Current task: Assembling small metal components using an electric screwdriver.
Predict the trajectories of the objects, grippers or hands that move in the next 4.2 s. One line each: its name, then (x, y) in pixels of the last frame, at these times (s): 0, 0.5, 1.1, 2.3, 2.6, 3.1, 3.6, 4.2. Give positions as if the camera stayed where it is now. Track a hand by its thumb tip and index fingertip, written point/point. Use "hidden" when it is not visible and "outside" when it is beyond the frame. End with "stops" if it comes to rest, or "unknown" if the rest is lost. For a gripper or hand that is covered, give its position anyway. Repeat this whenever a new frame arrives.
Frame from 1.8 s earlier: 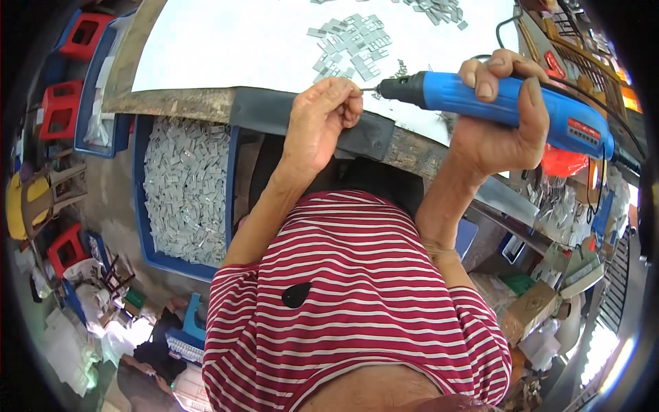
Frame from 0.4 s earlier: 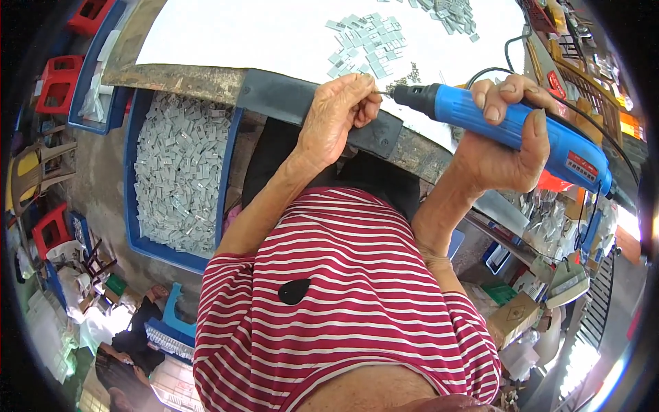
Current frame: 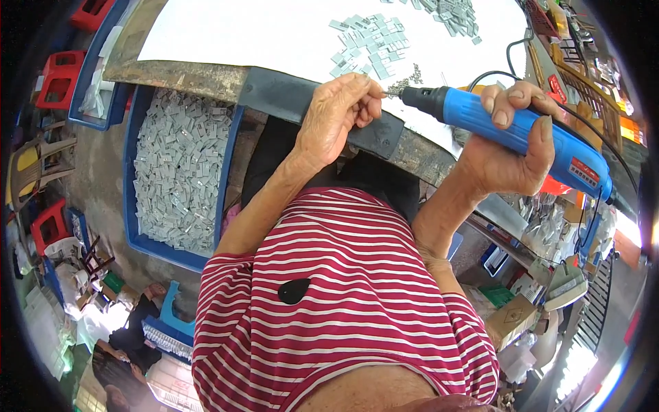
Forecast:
blue electric screwdriver: (518, 132) (518, 125) (518, 127) (515, 125) (513, 123) (516, 127) (520, 131) (498, 85)
small grey metal plate: hidden (365, 74) (375, 84) (376, 93) (374, 95) (370, 89) (373, 90) (377, 91)
left hand: (361, 77)/(382, 94) (363, 82)/(366, 64) (364, 85)/(373, 76) (367, 88)/(382, 88) (359, 86)/(376, 90) (370, 96)/(365, 83) (368, 91)/(365, 83) (369, 92)/(372, 85)
right hand: (543, 131)/(547, 97) (532, 120)/(532, 91) (527, 114)/(531, 94) (520, 109)/(524, 91) (518, 108)/(520, 90) (519, 110)/(522, 92) (522, 112)/(527, 95) (476, 56)/(474, 41)

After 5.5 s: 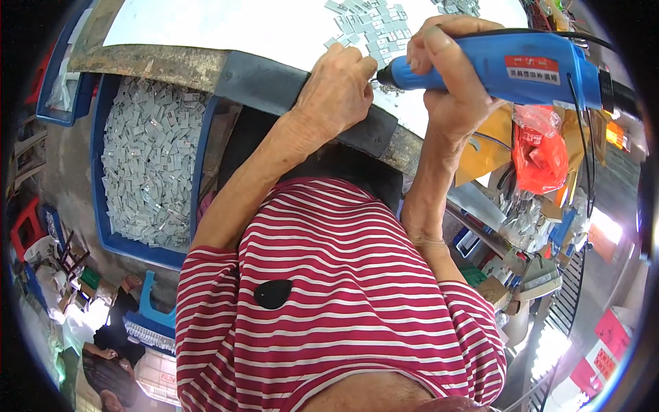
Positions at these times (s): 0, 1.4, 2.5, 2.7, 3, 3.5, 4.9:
blue electric screwdriver: (492, 68) (518, 151) (517, 142) (517, 141) (520, 144) (523, 142) (521, 147)
small grey metal plate: (371, 81) (296, 47) hidden hidden hidden hidden hidden
small grey metal plate: hidden (332, 58) (332, 57) (344, 59) (353, 61) (358, 65) hidden
left hand: (362, 84)/(367, 75) (298, 51)/(303, 34) (329, 65)/(327, 53) (339, 64)/(338, 54) (345, 66)/(342, 58) (348, 69)/(348, 61) (394, 102)/(393, 89)
right hand: (436, 38)/(434, 30) (514, 144)/(531, 119) (516, 130)/(529, 111) (516, 130)/(527, 111) (516, 130)/(529, 112) (513, 117)/(524, 104) (525, 132)/(536, 115)

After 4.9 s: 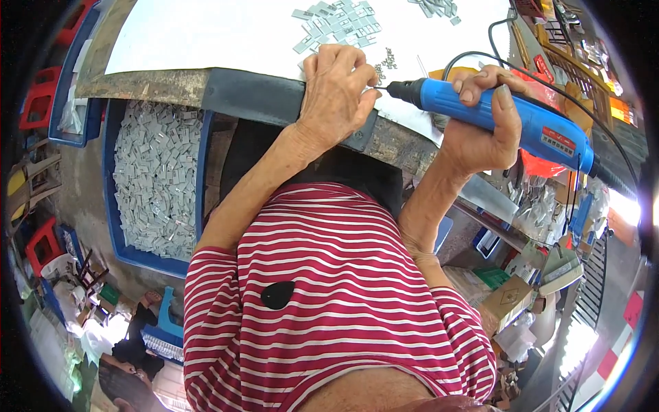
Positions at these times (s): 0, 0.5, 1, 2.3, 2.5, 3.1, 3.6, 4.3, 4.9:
blue electric screwdriver: (502, 113) (504, 114) (500, 112) (505, 116) (498, 109) (491, 93) (467, 64) (458, 53) (452, 48)
small grey metal plate: hidden hidden hidden (334, 74) (334, 74) hidden hidden (352, 75) hidden
left hand: (374, 96)/(371, 83) (371, 94)/(371, 83) (368, 94)/(370, 86) (324, 70)/(325, 55) (323, 73)/(325, 61) (344, 79)/(345, 70) stops
right hand: (502, 95)/(512, 75) (504, 95)/(514, 73) (500, 96)/(507, 72) (509, 99)/(518, 77) (501, 91)/(509, 68) (485, 70)/(485, 48) (450, 35)/(453, 23) (431, 23)/(435, 13) (423, 26)/(424, 7)

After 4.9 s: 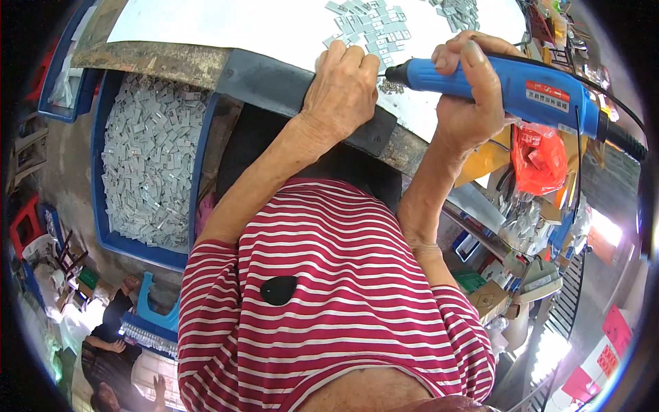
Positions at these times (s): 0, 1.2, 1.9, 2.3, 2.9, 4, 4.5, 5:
blue electric screwdriver: (496, 82) (491, 82) (491, 85) (505, 122) (505, 151) (509, 139) (517, 146) (516, 147)
small grey metal plate: hidden hidden hidden (380, 81) (366, 74) hidden hidden hidden
right hand: (475, 55)/(479, 37) (461, 50)/(467, 37) (453, 58)/(463, 36) (469, 99)/(489, 70) (468, 126)/(497, 94) (505, 120)/(514, 100) (521, 136)/(534, 111) (524, 138)/(535, 113)

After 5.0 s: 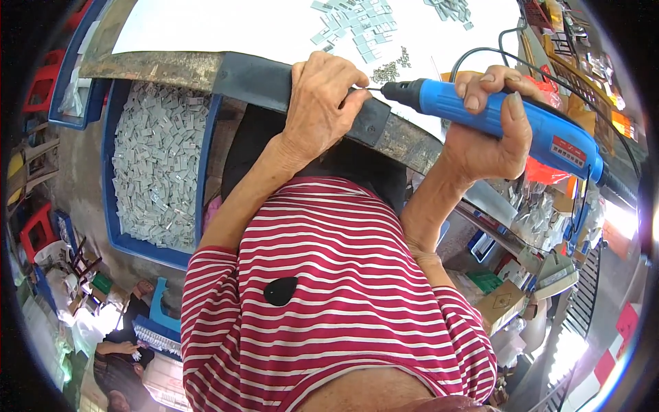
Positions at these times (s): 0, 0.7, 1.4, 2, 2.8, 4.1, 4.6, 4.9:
blue electric screwdriver: (507, 117) (511, 118) (509, 115) (510, 118) (514, 128) (459, 27) (451, 18) (434, 0)
small grey metal plate: (326, 48) (326, 48) (326, 48) (326, 48) (331, 54) (343, 58) stops
left hand: (365, 95)/(362, 85) (365, 96)/(360, 86) (363, 96)/(362, 88) (364, 99)/(364, 86) (321, 57)/(319, 47) (340, 65)/(340, 56) stops
right hand: (514, 106)/(522, 78) (521, 108)/(530, 80) (518, 103)/(524, 76) (519, 108)/(527, 83) (521, 117)/(530, 92) outside outside outside

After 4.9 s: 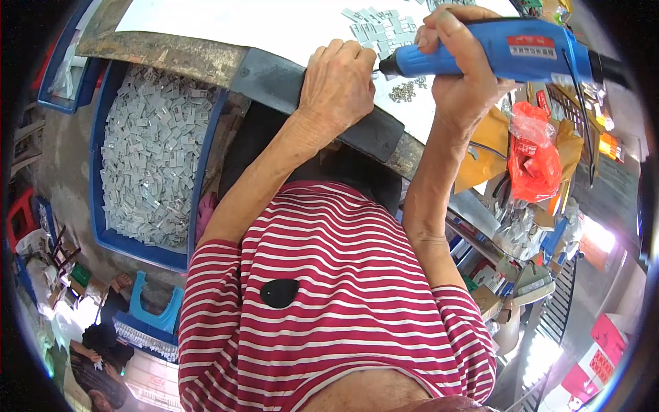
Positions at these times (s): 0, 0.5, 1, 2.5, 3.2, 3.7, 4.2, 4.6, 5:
blue electric screwdriver: (486, 49) (473, 28) (475, 33) (510, 137) (515, 146) (525, 160) (523, 158) stops
left hand: (363, 74)/(365, 69) (365, 75)/(365, 65) (360, 75)/(361, 67) (363, 74)/(369, 63) (199, 90)/(200, 81) (387, 111)/(389, 97) (386, 110)/(385, 98) stops
right hand: (448, 22)/(454, 10) (408, 3)/outside (400, 12)/(417, 2) (491, 111)/(508, 97) (521, 135)/(528, 113) (533, 155)/(544, 133) (532, 152)/(543, 130) (529, 148)/(540, 128) (528, 148)/(539, 126)

